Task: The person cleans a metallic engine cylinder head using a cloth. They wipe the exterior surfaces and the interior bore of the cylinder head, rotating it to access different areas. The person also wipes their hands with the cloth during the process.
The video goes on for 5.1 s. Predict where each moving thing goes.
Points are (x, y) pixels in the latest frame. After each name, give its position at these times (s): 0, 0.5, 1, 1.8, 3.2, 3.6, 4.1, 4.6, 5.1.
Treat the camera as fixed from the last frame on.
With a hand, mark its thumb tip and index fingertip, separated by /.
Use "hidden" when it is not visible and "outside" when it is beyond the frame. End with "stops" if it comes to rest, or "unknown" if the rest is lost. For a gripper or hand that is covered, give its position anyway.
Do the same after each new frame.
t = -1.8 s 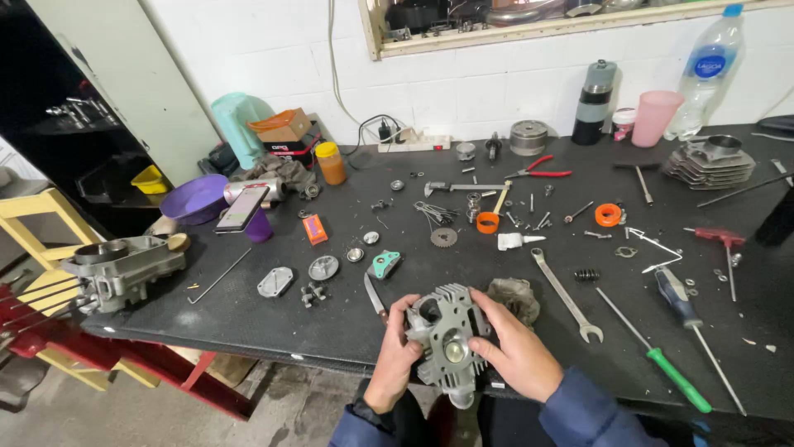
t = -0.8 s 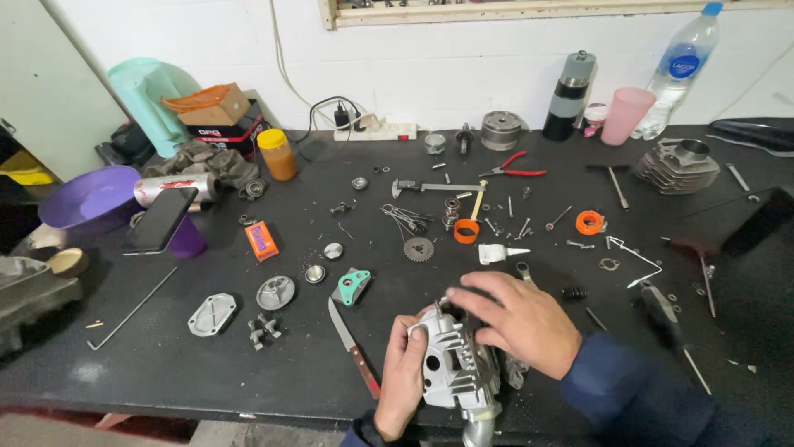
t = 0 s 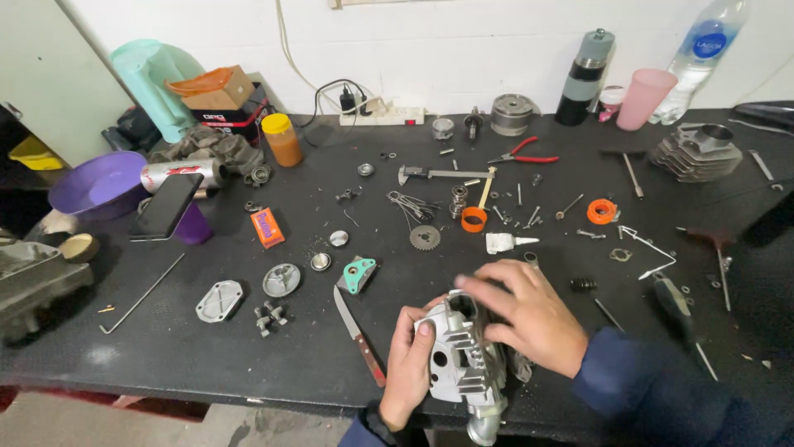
metal engine cylinder head: (460, 355) (463, 356) (454, 330) (451, 329) (453, 333) (464, 334) (460, 331) stops
left hand: (426, 322)/(436, 325) (434, 327)/(436, 324) (427, 330)/(429, 327) (424, 329)/(428, 325) (430, 322)/(440, 318) (440, 323)/(452, 321) (441, 315)/(445, 319) stops
right hand: (489, 336)/(461, 280) (494, 346)/(473, 292) (479, 326)/(464, 313) (494, 296)/(478, 270) (489, 344)/(478, 275) (508, 348)/(486, 287) (503, 341)/(481, 280) (504, 344)/(482, 291) (485, 343)/(497, 274)

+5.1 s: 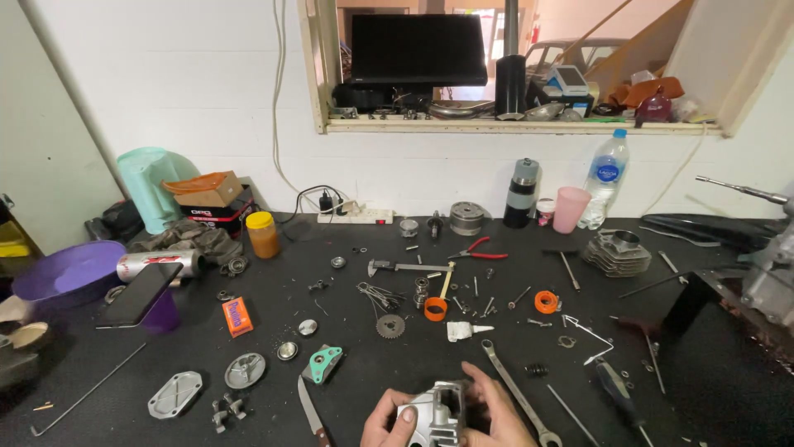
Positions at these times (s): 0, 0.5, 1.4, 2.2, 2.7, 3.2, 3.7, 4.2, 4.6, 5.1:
metal engine cylinder head: (435, 418) (432, 417) (427, 411) (429, 403) (420, 398) (430, 408) stops
left hand: (410, 410)/(417, 409) (411, 407)/(415, 410) (408, 404)/(411, 407) (405, 396)/(408, 401) (403, 395)/(406, 398) (407, 404)/(409, 406) stops
right hand: (456, 435)/(465, 364) (459, 427)/(461, 362) (452, 428)/(459, 372) (449, 412)/(455, 354) (455, 411)/(447, 354) (452, 423)/(456, 357) (467, 425)/(452, 375) (453, 429)/(459, 354) (454, 423)/(456, 370) (454, 424)/(454, 359)

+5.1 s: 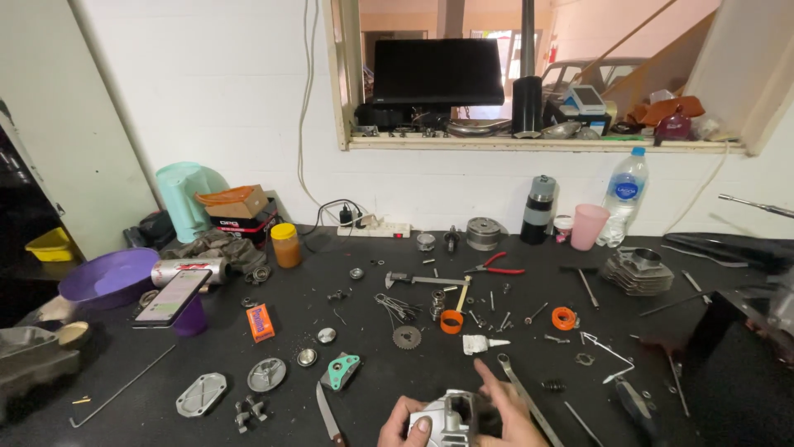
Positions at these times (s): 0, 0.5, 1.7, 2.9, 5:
metal engine cylinder head: (445, 422) (443, 422) (442, 425) (442, 419) (452, 402)
left hand: (423, 415)/(427, 413) (424, 416)/(428, 415) (423, 419)/(425, 421) (417, 413)/(425, 418) (432, 402)/(434, 406)
right hand: (470, 434)/(470, 369) (478, 438)/(467, 380) (466, 444)/(464, 387) (479, 439)/(464, 384) (486, 398)/(478, 371)

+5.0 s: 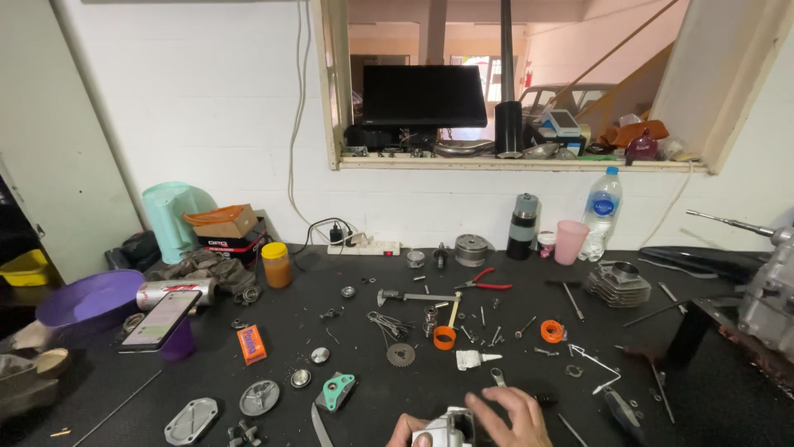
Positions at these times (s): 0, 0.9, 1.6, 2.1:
metal engine cylinder head: (447, 430) (442, 441) outside outside
left hand: (427, 429)/(428, 434) (424, 434)/(430, 438) (425, 440)/(430, 441) outside
right hand: (482, 424)/(473, 396) (471, 445)/(464, 403) outside/(467, 412) outside/(476, 399)

